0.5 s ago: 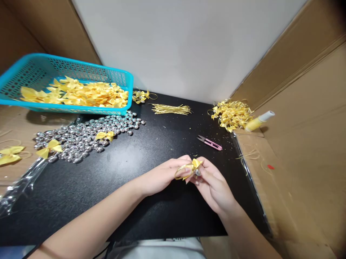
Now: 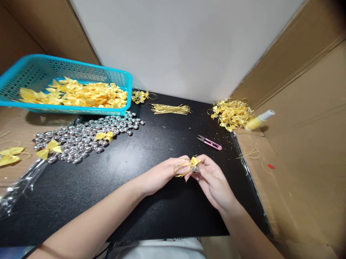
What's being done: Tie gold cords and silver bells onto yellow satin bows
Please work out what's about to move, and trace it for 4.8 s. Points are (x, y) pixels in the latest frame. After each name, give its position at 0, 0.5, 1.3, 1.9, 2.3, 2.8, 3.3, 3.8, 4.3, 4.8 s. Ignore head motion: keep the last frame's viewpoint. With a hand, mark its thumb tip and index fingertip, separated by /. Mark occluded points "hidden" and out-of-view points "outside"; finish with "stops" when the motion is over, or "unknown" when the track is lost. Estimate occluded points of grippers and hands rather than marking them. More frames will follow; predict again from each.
right hand: (198, 163)/(197, 168) (199, 163)/(198, 170) (201, 166)/(199, 173) (201, 165)/(200, 174) (200, 164)/(200, 172) (201, 166)/(200, 173) (201, 167)/(200, 175) (200, 166)/(197, 173) (202, 165)/(199, 173) (199, 163)/(198, 170)

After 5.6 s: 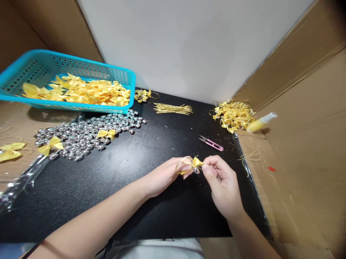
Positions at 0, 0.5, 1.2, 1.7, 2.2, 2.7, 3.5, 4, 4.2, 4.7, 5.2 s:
right hand: (204, 164)/(202, 173) (202, 166)/(201, 173) (203, 166)/(201, 171) (202, 166)/(201, 174) (201, 167)/(199, 174) (198, 164)/(196, 171) (200, 162)/(197, 167) (200, 165)/(199, 172) stops

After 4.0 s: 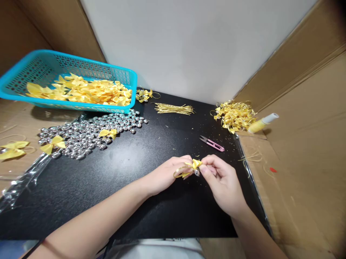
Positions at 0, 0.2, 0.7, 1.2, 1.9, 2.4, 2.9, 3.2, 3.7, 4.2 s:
left hand: (196, 167)/(185, 179) (196, 167)/(186, 178) (194, 168)/(187, 177) (196, 169)/(190, 177) (195, 170)/(185, 176) (193, 171)/(186, 175) (194, 170)/(187, 176) (193, 164)/(181, 172) (194, 163)/(187, 171) (191, 160)/(184, 174)
right hand: (201, 165)/(200, 173) (200, 165)/(200, 174) (201, 163)/(200, 171) (200, 164)/(199, 172) (201, 162)/(200, 170) (201, 164)/(200, 172) (198, 162)/(197, 170) (202, 162)/(198, 163) (198, 162)/(196, 165) (198, 161)/(192, 161)

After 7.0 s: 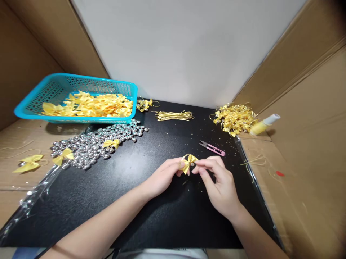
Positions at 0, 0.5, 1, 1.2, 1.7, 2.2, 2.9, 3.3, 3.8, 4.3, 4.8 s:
left hand: (186, 163)/(187, 174) (187, 163)/(190, 178) (187, 160)/(189, 178) (189, 161)/(188, 178) (186, 163)/(186, 175) (188, 167)/(186, 177) (191, 167)/(189, 167) (190, 167)/(189, 164) stops
right hand: (201, 170)/(195, 165) (205, 169)/(198, 168) (201, 170)/(195, 169) (200, 171)/(195, 169) (192, 173)/(196, 173) (191, 172)/(192, 177) (192, 172)/(195, 176) (201, 171)/(194, 171) (201, 168)/(194, 169) stops

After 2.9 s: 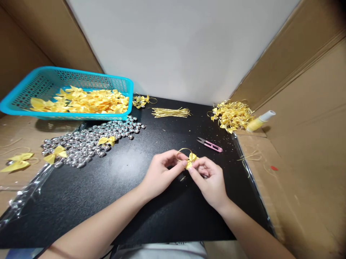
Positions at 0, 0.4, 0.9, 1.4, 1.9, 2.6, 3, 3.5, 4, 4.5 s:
left hand: (188, 163)/(187, 164) (188, 163)/(187, 160) (188, 161)/(186, 159) (189, 163)/(186, 161) (189, 163)/(185, 161) (189, 162)/(186, 161) (184, 162)/(182, 162) (184, 162)/(181, 168) stops
right hand: (189, 168)/(192, 172) (199, 167)/(192, 167) (199, 164)/(192, 165) (198, 164)/(191, 165) (198, 164)/(192, 165) (194, 164)/(192, 168) (194, 163)/(192, 168) (192, 164)/(189, 169) stops

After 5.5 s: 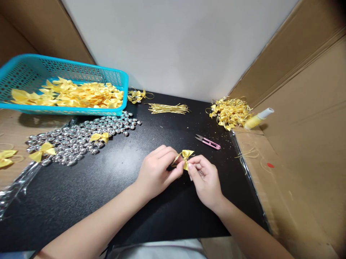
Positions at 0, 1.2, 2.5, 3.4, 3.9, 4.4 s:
right hand: (189, 164)/(187, 170) (188, 164)/(186, 170) (189, 164)/(187, 167) (190, 164)/(187, 167) (192, 163)/(190, 162) (194, 163)/(194, 168)

